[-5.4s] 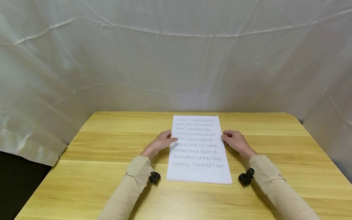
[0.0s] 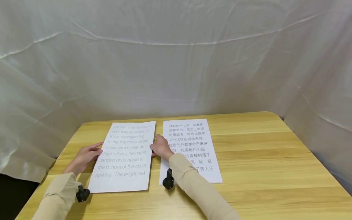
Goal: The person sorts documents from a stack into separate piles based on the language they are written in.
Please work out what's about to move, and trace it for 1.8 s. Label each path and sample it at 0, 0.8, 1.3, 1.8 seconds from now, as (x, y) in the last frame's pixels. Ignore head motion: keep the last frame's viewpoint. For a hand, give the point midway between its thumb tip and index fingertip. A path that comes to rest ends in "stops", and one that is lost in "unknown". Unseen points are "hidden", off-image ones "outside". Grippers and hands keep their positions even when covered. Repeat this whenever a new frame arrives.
right hand: (155, 141) (153, 143) (153, 142) (165, 138)

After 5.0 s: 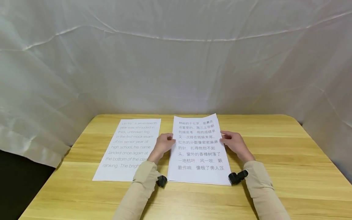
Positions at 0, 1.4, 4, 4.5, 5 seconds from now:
white sheet with Chinese text: (197, 147) (213, 147) (261, 152) stops
left hand: (175, 139) (185, 136) unknown
right hand: (222, 135) (236, 135) (288, 141) (288, 139) unknown

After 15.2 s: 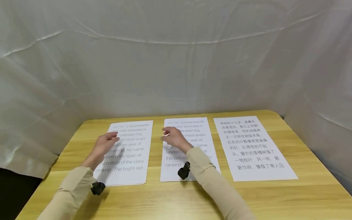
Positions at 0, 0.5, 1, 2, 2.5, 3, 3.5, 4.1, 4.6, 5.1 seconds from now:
left hand: (119, 136) (142, 133) (156, 132) (164, 136) (166, 137) (167, 138) (168, 137) (166, 136) stops
right hand: (163, 134) (187, 129) (205, 130) (213, 134) (212, 135) (210, 139) (210, 135) (213, 133) stops

